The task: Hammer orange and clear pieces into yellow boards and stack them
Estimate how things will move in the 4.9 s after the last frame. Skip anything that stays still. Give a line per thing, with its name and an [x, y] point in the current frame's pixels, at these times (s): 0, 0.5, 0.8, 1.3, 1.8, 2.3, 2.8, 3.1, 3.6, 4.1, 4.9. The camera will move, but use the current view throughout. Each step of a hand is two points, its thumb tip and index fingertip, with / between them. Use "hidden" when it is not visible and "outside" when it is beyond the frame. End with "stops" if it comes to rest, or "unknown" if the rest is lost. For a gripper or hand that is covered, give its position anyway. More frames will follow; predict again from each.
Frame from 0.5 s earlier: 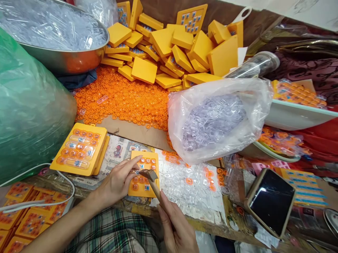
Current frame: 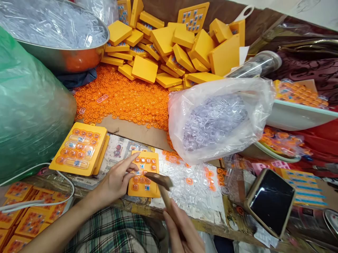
hammer with wooden handle: [165, 197] [223, 190] [223, 193] stops
yellow board with orange pieces: [144, 174] [145, 175] [145, 175] [145, 177] [150, 177] [150, 180] [152, 180] [151, 187] [149, 192] [146, 180] [144, 174]
left hand: [131, 172]/[139, 152] [139, 198]/[138, 151] [135, 203]/[140, 152] [137, 206]/[140, 153] [147, 165]/[144, 154] [145, 169]/[142, 154] [148, 177]/[144, 159] [147, 175]/[143, 158] [145, 179]/[146, 165] [150, 195]/[144, 161] [152, 195]/[134, 158]
right hand: [169, 215]/[172, 199] [210, 174]/[219, 167] [209, 168]/[205, 161] [209, 163]/[201, 162] [209, 163]/[199, 159] [153, 175]/[149, 172] [154, 177]/[170, 161] [168, 186]/[178, 169] [211, 204]/[204, 192] [161, 200]/[160, 193] [157, 199]/[158, 191]

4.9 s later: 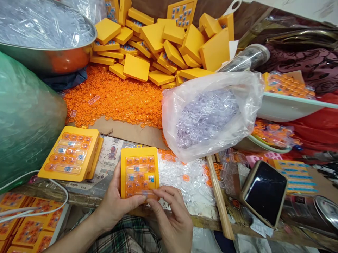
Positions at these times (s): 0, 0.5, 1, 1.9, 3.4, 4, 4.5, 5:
yellow board with orange pieces: [140, 174] [138, 174] [135, 175] [140, 175] [140, 174] [146, 181] [146, 178] [144, 177]
left hand: [147, 195]/[129, 159] [143, 187]/[131, 160] [139, 185]/[129, 162] [150, 200]/[132, 167] [147, 192]/[135, 164] [140, 178]/[141, 166] [144, 180]/[142, 166] [143, 185]/[142, 172]
right hand: [153, 198]/[153, 191] [212, 187]/[214, 180] [215, 171]/[212, 163] [154, 197]/[149, 189] [201, 142]/[197, 134] [185, 168]/[187, 153] [169, 189]/[173, 175] [158, 188]/[161, 183]

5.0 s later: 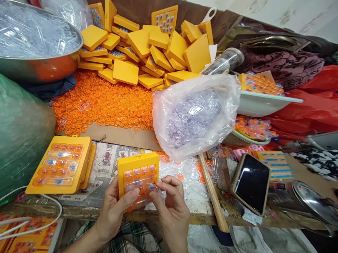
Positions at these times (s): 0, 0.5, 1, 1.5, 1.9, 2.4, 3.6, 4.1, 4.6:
yellow board with orange pieces: [139, 181] [140, 184] [140, 186] [119, 182] [63, 163] [61, 164] [86, 169] outside outside
stack of filled yellow boards: [60, 165] [60, 165] [60, 165] [60, 165] [60, 165] [60, 171] [77, 174] outside outside
left hand: [137, 189]/[136, 175] [138, 198]/[136, 182] [138, 203]/[136, 186] [112, 193]/[112, 167] [48, 156]/[46, 142] [57, 155]/[72, 145] [55, 166]/[66, 144] unknown
right hand: [153, 190]/[155, 184] [152, 193]/[159, 189] [149, 195]/[160, 188] [126, 187]/[133, 168] [68, 162]/[90, 140] [64, 161]/[87, 136] [94, 174]/[101, 151] outside outside

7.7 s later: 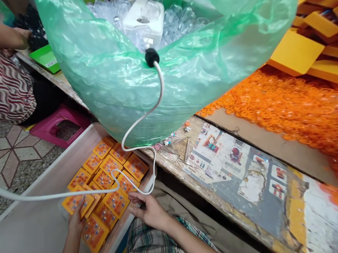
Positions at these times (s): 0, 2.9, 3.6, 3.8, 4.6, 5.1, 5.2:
yellow board with blue squares: [295, 53] outside [322, 225] stops

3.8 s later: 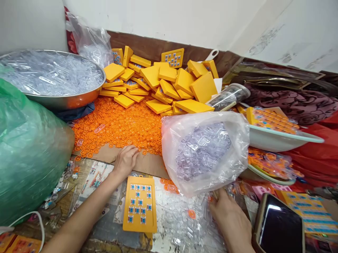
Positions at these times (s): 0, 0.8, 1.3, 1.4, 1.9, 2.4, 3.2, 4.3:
hammer with wooden handle: [220, 204] [193, 232] [171, 208] [164, 206] [185, 224] [186, 227] [157, 208] [166, 217]
left hand: [136, 152]/[140, 151] [146, 186]/[152, 175] [146, 188]/[152, 174] [145, 188]/[151, 173] [154, 186]/[159, 182] [159, 185]/[168, 186] [142, 188]/[146, 175] [140, 171]/[145, 166]
right hand: [213, 193]/[212, 184] [185, 237]/[190, 221] [170, 221]/[167, 198] [169, 221]/[163, 197] [177, 228]/[183, 209] [178, 230]/[186, 213] [162, 221]/[159, 199] [164, 221]/[167, 201]

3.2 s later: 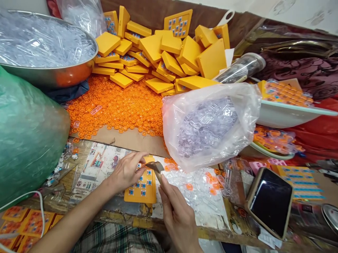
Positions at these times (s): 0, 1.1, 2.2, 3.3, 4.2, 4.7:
hammer with wooden handle: [161, 181] [170, 187] [172, 186] [151, 179] [170, 191] [172, 192]
left hand: [144, 166]/[149, 154] [142, 151]/[148, 146] [141, 138]/[144, 138] [131, 158]/[135, 145] [122, 140]/[129, 137] [143, 163]/[147, 149]
right hand: [164, 194]/[162, 174] [166, 193]/[169, 176] [168, 191]/[172, 175] [155, 188]/[151, 169] [166, 197]/[170, 180] [168, 199]/[172, 183]

